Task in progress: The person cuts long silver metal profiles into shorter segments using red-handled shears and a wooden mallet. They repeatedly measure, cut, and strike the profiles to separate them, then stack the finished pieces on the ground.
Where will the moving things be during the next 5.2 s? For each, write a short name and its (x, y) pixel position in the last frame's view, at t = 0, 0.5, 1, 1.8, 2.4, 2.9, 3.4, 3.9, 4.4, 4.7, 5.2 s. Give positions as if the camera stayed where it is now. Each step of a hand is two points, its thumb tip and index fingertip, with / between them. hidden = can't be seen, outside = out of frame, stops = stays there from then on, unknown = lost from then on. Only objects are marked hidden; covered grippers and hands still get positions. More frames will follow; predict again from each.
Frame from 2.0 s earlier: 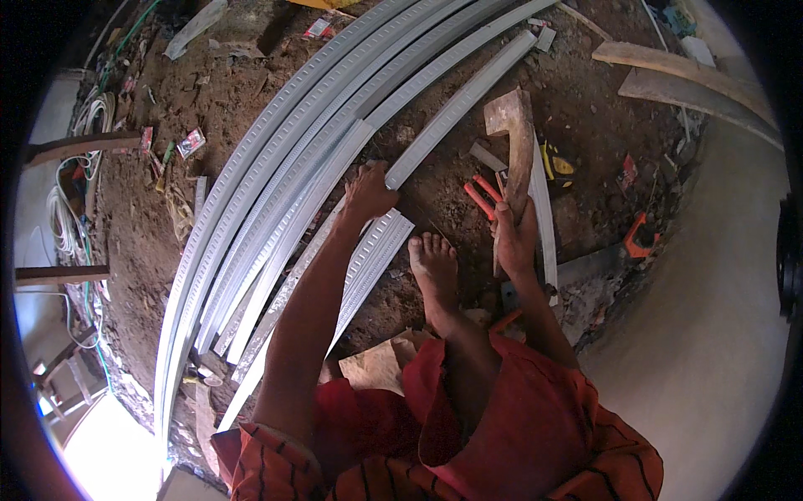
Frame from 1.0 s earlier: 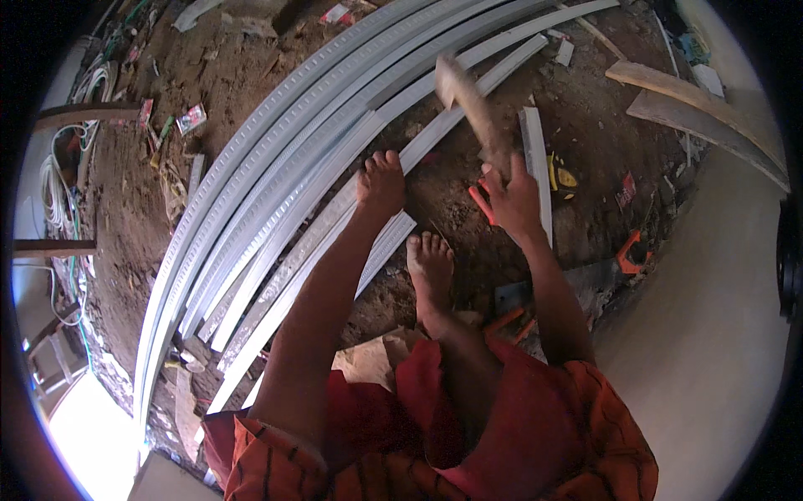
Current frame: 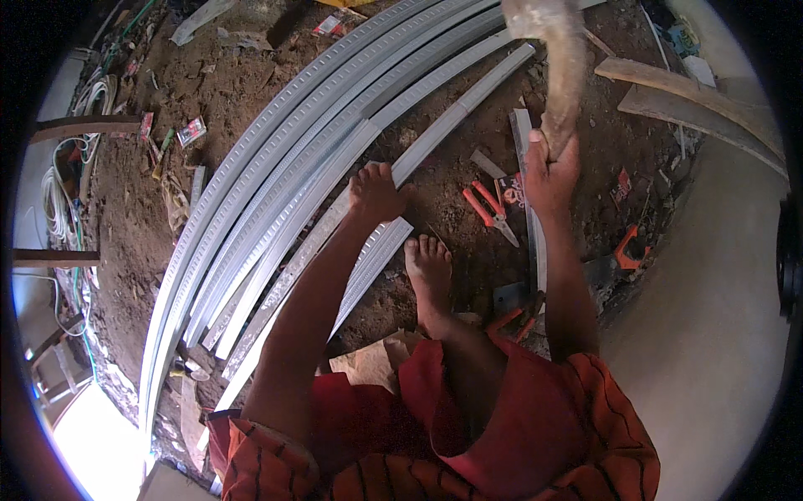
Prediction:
wooden mallet: (565, 69) (574, 85) (491, 114) (531, 103) (571, 80) (484, 119) (479, 123) (572, 142) (572, 141) (580, 144) (581, 140)
long silver metal profile: (374, 198) (377, 197) (378, 198) (379, 200) (364, 200) (368, 202) (366, 192) (363, 194) (321, 247) (343, 228) (365, 205)
left hand: (409, 190)/(381, 168) (403, 184)/(385, 166) (402, 182)/(391, 167) (405, 183)/(393, 168) (384, 200)/(371, 173) (389, 197)/(378, 175) (383, 193)/(372, 167) (367, 208)/(349, 187) (312, 278)/(293, 253) (377, 206)/(360, 174) (428, 168)/(416, 145)
right hand: (531, 133)/(551, 122) (519, 137)/(535, 133) (500, 158)/(519, 149) (508, 150)/(525, 140) (523, 142)/(537, 136) (485, 167)/(503, 154) (486, 178)/(500, 167) (539, 181)/(538, 179) (558, 181)/(577, 179) (548, 187)/(563, 183) (554, 150)/(566, 130)

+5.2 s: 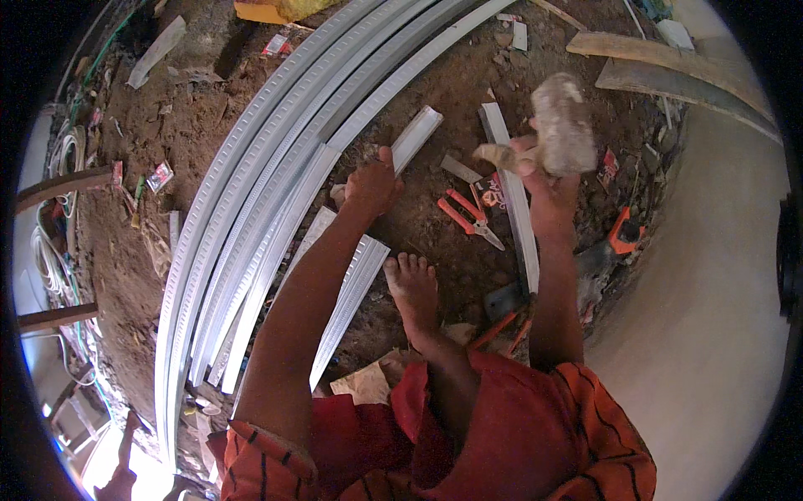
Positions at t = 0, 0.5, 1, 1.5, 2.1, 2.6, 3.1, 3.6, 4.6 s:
wooden mallet: (552, 138) (609, 54) (512, 57) (515, 60) (580, 0) (493, 24) (434, 49) (440, 52) (454, 46)
left hand: (397, 182)/(381, 160) (390, 174)/(380, 160) (389, 180)/(373, 156) (393, 174)/(376, 152) (395, 174)/(379, 157) (391, 174)/(380, 159) (395, 170)/(385, 157) (401, 171)/(381, 154) (391, 162)/(385, 152)
right hand: (522, 155)/(535, 127) (568, 71)/(558, 62) (485, 71)/(479, 51) (496, 72)/(488, 65) (470, 13)/(478, 16) (440, 61)/(437, 50) (432, 67)/(433, 56) (433, 72)/(430, 62) (438, 74)/(436, 63)

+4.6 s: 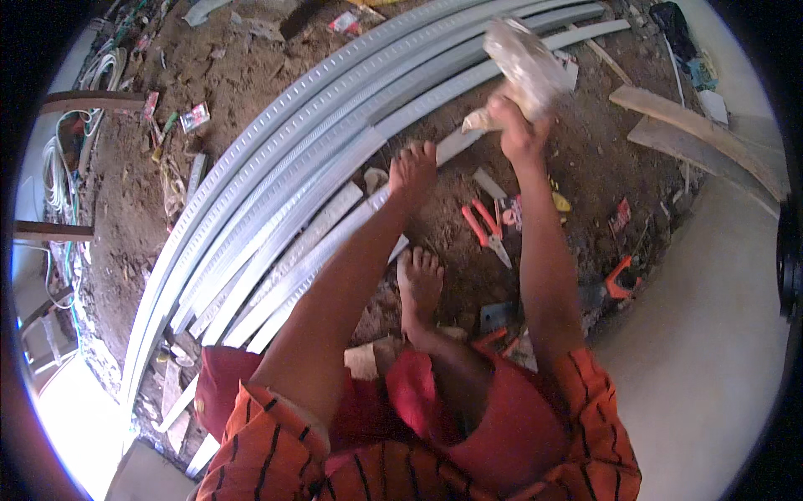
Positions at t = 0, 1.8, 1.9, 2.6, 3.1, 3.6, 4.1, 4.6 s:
wooden mallet: (521, 78) (577, 103) (579, 98) (527, 89) (496, 95) (520, 99) (466, 258) (466, 258)
long silver metal profile: (351, 223) (357, 221) (355, 222) (355, 220) (354, 226) (357, 223) (324, 279) (295, 326)
shorter silver metal profile: (289, 213) (289, 213) (289, 213) (289, 213) (289, 213) (289, 213) (289, 213) (286, 246)
left hand: (425, 165)/(422, 154) (433, 176)/(419, 155) (433, 176)/(420, 157) (436, 172)/(426, 156) (427, 161)/(422, 152) (435, 172)/(427, 157) (454, 192)/(431, 167) (438, 209)/(426, 189)
right hand: (500, 99)/(501, 88) (550, 111)/(561, 97) (551, 110)/(561, 97) (510, 110)/(516, 98) (473, 122)/(475, 103) (493, 119)/(501, 113) (451, 192)/(459, 160) (303, 239)/(278, 227)

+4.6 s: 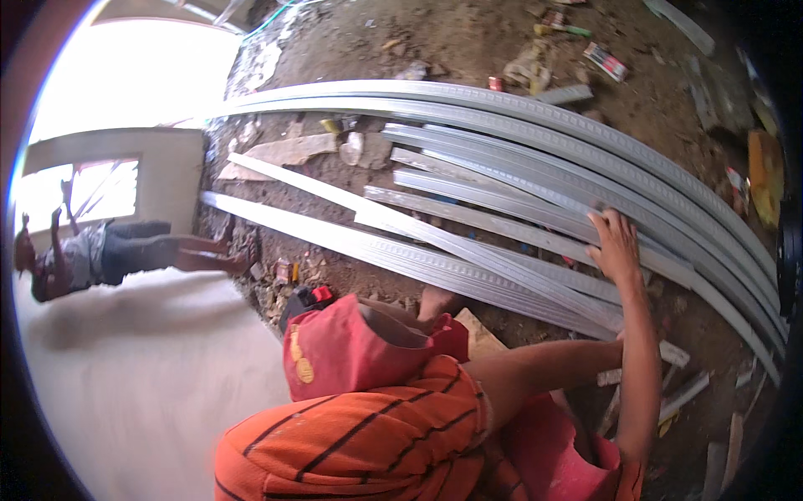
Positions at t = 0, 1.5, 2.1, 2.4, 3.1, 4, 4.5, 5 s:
long silver metal profile: (477, 254) (590, 290) (574, 281) (591, 275) (592, 292) (584, 309) (572, 323) (577, 324)
shorter silver metal profile: (565, 220) (721, 347) (706, 402) (697, 416) (721, 430) (724, 437) (725, 422) (724, 415)
left hand: (645, 348)/(655, 329) (606, 300)/(616, 287) (562, 300)/(577, 274) (600, 284)/(579, 273) (581, 285)/(556, 280) (569, 311)/(556, 302) (537, 336)/(555, 296) (542, 334)/(558, 302)
right hand: (594, 246)/(596, 216) (744, 374)/(745, 356) (725, 412)/(730, 396) (724, 422)/(726, 410) unknown

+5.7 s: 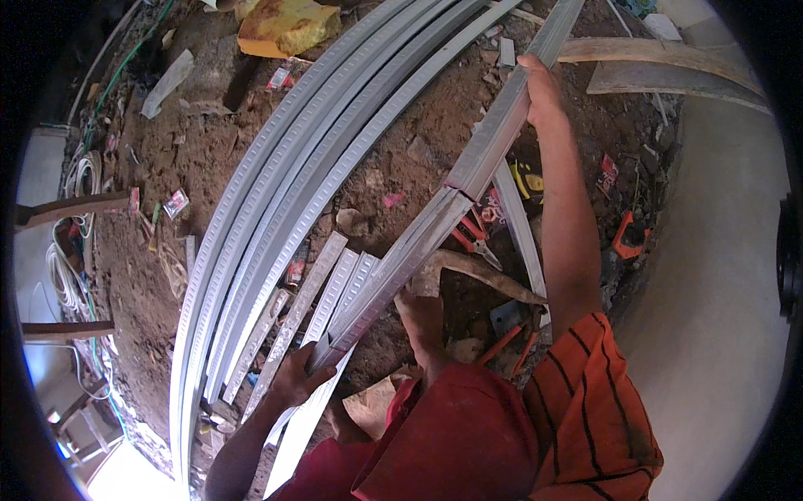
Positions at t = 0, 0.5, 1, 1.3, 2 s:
long silver metal profile: (348, 328) (348, 332) (336, 323) (318, 307) (313, 303)
shorter silver metal profile: (516, 96) (514, 99) (507, 94) (514, 113) (514, 108)
left hand: (336, 371)/(320, 347) (339, 373)/(318, 345) (329, 359)/(317, 338) (317, 344)/(298, 325) (323, 314)/(301, 292)
right hand: (518, 54)/(516, 60) (514, 58)/(515, 64) (494, 71)/(510, 72) (500, 111)/(523, 103) (448, 220)/(440, 201)

